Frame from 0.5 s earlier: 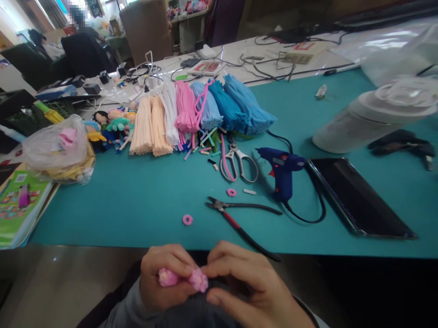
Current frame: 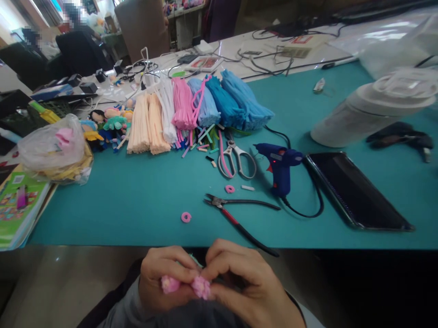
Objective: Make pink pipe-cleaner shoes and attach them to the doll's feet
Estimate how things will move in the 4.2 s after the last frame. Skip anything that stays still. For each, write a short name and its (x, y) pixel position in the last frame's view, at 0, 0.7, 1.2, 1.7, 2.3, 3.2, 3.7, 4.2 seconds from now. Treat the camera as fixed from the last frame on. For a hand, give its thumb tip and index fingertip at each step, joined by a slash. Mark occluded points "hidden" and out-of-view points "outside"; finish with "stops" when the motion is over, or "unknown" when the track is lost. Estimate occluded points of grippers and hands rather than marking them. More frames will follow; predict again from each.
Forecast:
pipe-cleaner doll with pink legs: (185, 286) (187, 282) (191, 282) (182, 271) (174, 265) (213, 287) (230, 307) (228, 307)
red and black cutting pliers: (229, 208) (229, 208) (229, 208) (229, 208) (229, 208) (296, 295) (295, 312) (292, 308)
left hand: (198, 295)/(200, 280) (206, 287)/(198, 281) (207, 279)/(202, 284) (191, 265)/(189, 273) (181, 252)/(178, 260) (227, 281)/(219, 273) (252, 308)/(237, 288) (251, 311)/(236, 284)
right hand: (201, 287)/(201, 288) (202, 286)/(202, 287) (202, 288)/(206, 282) (271, 209)/(269, 198) (257, 199)/(259, 193) (283, 285)/(266, 268) (285, 303)/(268, 278) (284, 297)/(280, 288)

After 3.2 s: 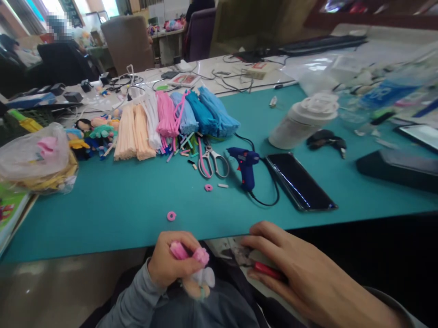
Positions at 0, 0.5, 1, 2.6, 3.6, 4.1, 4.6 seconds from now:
pipe-cleaner doll with pink legs: (195, 271) (209, 284) (207, 284) (209, 263) (212, 283) (211, 278) (205, 271)
red and black cutting pliers: (257, 263) (258, 278) (256, 275) hidden (264, 290) (263, 287) (315, 292)
left hand: (206, 263)/(200, 259) (226, 280)/(215, 268) (225, 282)/(214, 265) (222, 266)/(218, 263) (228, 290)/(225, 287) (230, 292)/(226, 282) (218, 280)/(214, 272)
right hand: (248, 258)/(236, 247) (251, 273)/(238, 256) (249, 268)/(247, 261) unknown

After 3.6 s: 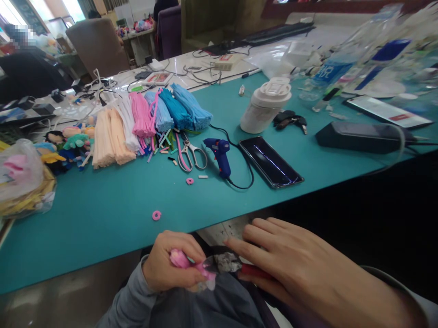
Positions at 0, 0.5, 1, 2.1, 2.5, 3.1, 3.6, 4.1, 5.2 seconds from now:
pipe-cleaner doll with pink legs: (194, 270) (193, 265) (186, 260) (186, 261) (186, 262) (190, 261) (188, 260) (184, 256) (186, 255)
red and black cutting pliers: (237, 265) (238, 263) (285, 257) (238, 262) (238, 262) (244, 262) (241, 263) hidden (233, 256)
left hand: (209, 274)/(206, 271) (211, 275)/(206, 266) (199, 266)/(194, 259) (202, 266)/(197, 261) (202, 265)/(198, 262) (206, 262)/(203, 261) (204, 262)/(202, 258) (197, 259)/(193, 256) (197, 249)/(194, 254)
right hand: (236, 258)/(227, 252) (237, 255)/(233, 258) (293, 247)/(274, 248) (238, 251)/(220, 236) (242, 252)/(227, 247) (243, 254)/(225, 246) (243, 257)/(223, 250) unknown

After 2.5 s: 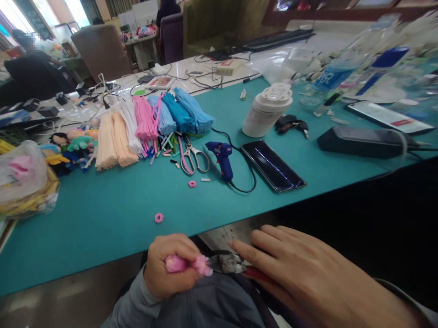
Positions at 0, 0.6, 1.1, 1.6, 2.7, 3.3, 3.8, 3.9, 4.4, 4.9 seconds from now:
pipe-cleaner doll with pink legs: (190, 265) (193, 265) (192, 263) (188, 260) (189, 258) (189, 258) (191, 266) (190, 265) (187, 254) (191, 267)
red and black cutting pliers: (242, 266) (248, 266) (245, 268) hidden (237, 260) (239, 260) (236, 256) (236, 257) (238, 263) (236, 256)
left hand: (206, 269)/(202, 265) (209, 266)/(206, 264) (207, 266)/(205, 262) (200, 263)/(196, 260) (200, 252)/(197, 258) (201, 250)/(198, 257) (200, 251)/(195, 253) (200, 251)/(195, 254) (194, 245)/(196, 250) (199, 249)/(195, 252)

